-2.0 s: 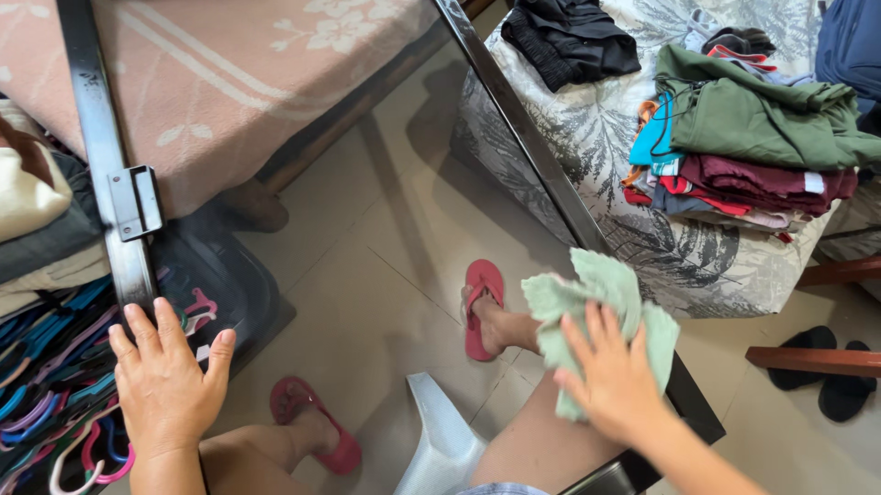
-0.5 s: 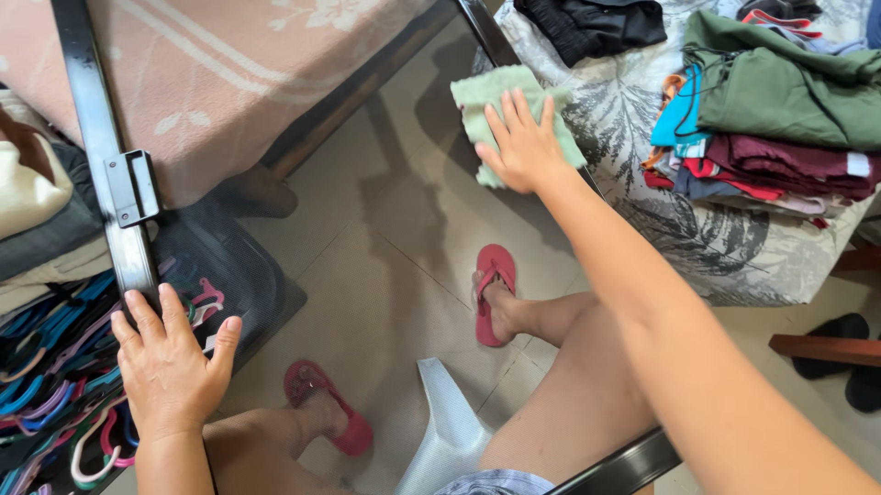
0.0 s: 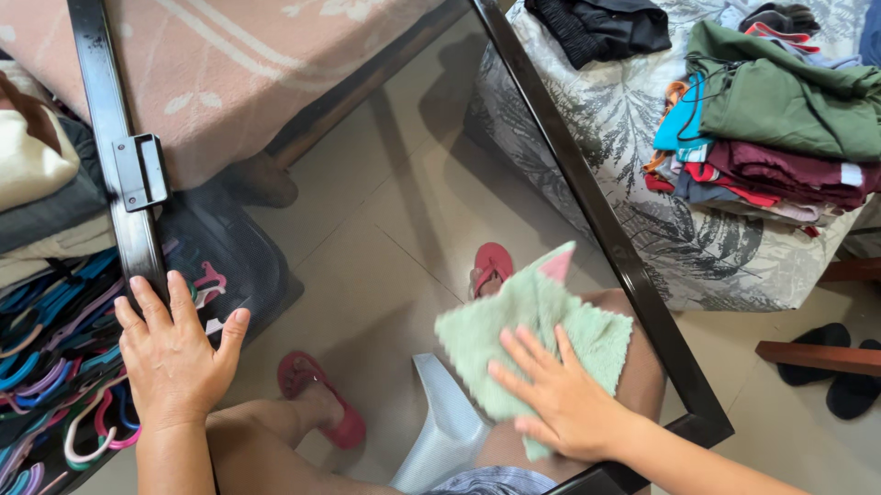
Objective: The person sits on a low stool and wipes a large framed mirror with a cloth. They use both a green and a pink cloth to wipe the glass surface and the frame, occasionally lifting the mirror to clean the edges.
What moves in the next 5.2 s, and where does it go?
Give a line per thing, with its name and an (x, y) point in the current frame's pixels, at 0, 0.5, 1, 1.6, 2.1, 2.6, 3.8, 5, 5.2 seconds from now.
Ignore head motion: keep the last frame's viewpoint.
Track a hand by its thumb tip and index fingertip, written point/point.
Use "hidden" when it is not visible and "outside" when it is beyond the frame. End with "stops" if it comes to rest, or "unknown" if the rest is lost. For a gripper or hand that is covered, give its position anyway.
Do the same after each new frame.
two-sided green and pink cloth: (534, 344) (496, 120) (480, 343) (356, 179) (452, 323) (493, 196) (450, 226) (519, 353) (517, 253)
right hand: (514, 412)/(494, 351) (448, 140)/(457, 100) (476, 402)/(449, 343) (313, 240)/(306, 185) (459, 378)/(422, 340) (469, 258)/(464, 209) (489, 188)/(478, 192) (518, 405)/(497, 332) (513, 281)/(503, 222)

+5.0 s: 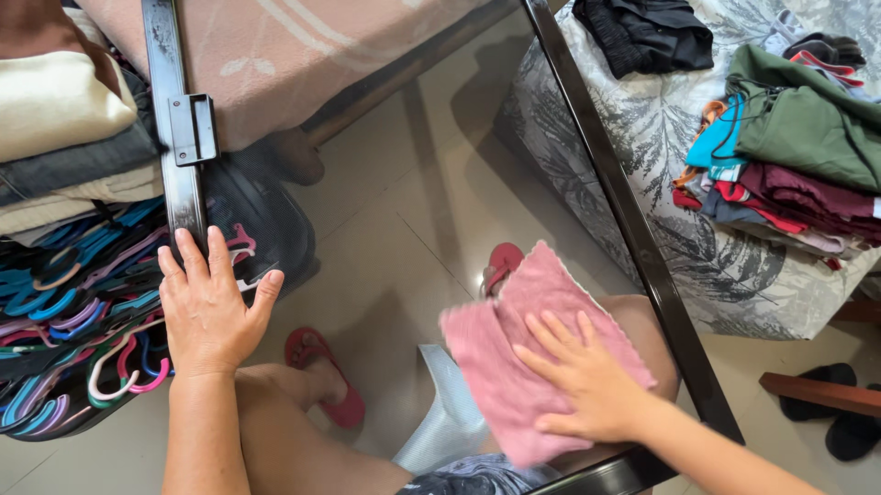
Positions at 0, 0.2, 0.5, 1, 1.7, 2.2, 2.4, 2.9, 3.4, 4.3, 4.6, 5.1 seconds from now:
two-sided green and pink cloth: (541, 351) (547, 253) (489, 146) (537, 246) (320, 346) (345, 186) (328, 323) (322, 289) (367, 420) (536, 400) (483, 376) (373, 202)
left hand: (280, 273)/(211, 228) (280, 272)/(209, 227) (277, 272)/(207, 228) (281, 275)/(210, 230) (202, 283)/(178, 231) (205, 272)/(174, 226) (208, 274)/(178, 227) (212, 269)/(175, 229) (198, 274)/(168, 231) (194, 269)/(164, 227) (197, 270)/(164, 228) (180, 285)/(153, 239)
right hand: (535, 401)/(522, 327) (540, 280)/(536, 222) (450, 166)/(483, 120) (520, 270)/(533, 211) (301, 404)/(290, 344) (312, 227)/(334, 162) (313, 389)/(299, 309) (300, 337)/(284, 271) (396, 454)/(349, 392) (540, 467)/(516, 384) (482, 443)/(441, 363) (347, 245)/(374, 177)

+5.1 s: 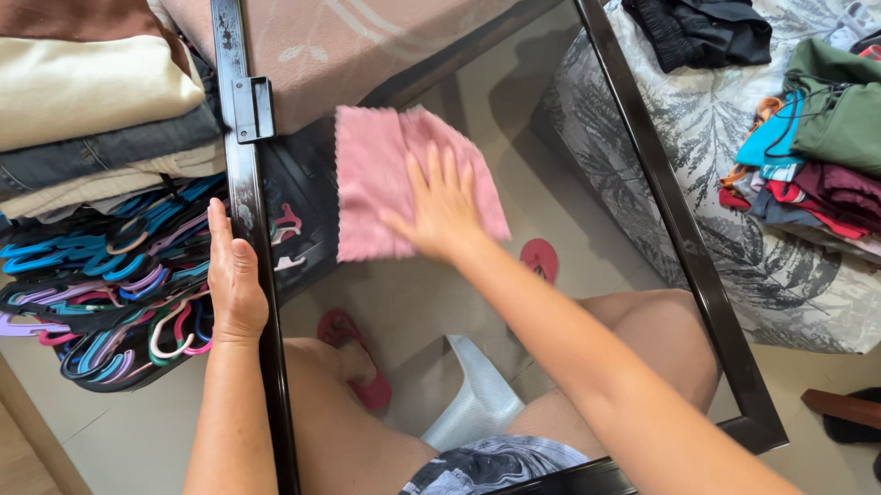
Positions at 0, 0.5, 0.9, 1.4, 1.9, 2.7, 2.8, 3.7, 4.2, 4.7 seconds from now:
two-sided green and pink cloth: (413, 182) (438, 232) (519, 239) (590, 318) (634, 327) (615, 258) (640, 315) (664, 346) (565, 342) (667, 245)
large black-framed glass panel: (443, 138) (443, 137) (443, 142) (445, 140) (442, 137) (434, 136) (432, 132) (446, 136) (433, 123) (441, 131)
left hand: (239, 241)/(215, 201) (242, 242)/(219, 200) (243, 238)/(217, 199) (241, 234)/(214, 194) (239, 232)/(211, 194) (234, 236)/(221, 203) (231, 232)/(228, 215) (257, 229)/(248, 198) (227, 221)/(250, 209) (249, 233)/(247, 202)
right hand: (386, 221)/(415, 158) (430, 259)/(426, 196) (494, 283)/(519, 214) (573, 374)/(577, 292) (605, 376)/(636, 309) (602, 301)/(621, 241) (627, 362)/(643, 303) (643, 369)/(668, 321) (537, 392)/(535, 336) (683, 286)/(700, 241)

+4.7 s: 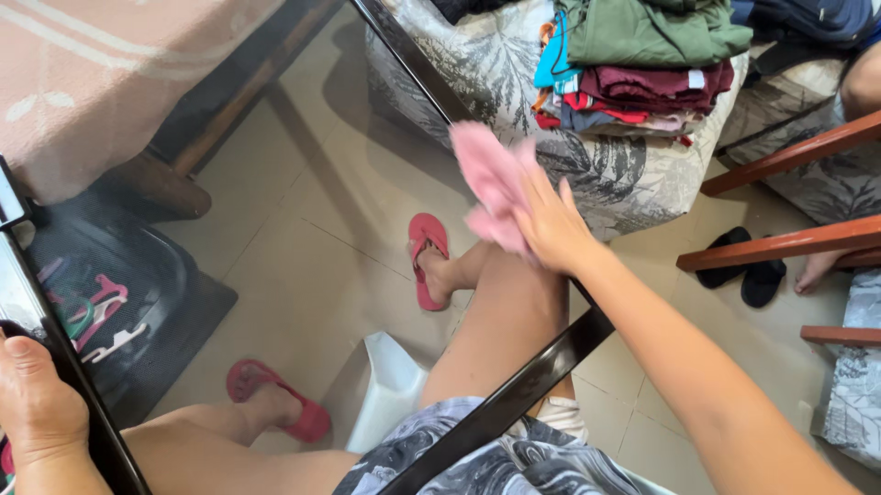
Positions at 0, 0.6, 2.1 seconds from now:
two-sided green and pink cloth: (498, 186) (460, 144) (230, 240)
large black-framed glass panel: (231, 154) (234, 158) (207, 163)
left hand: (15, 344)/(22, 307) outside (15, 364)/outside
right hand: (523, 217)/(523, 172) (478, 162)/(475, 119) (258, 299)/(224, 269)

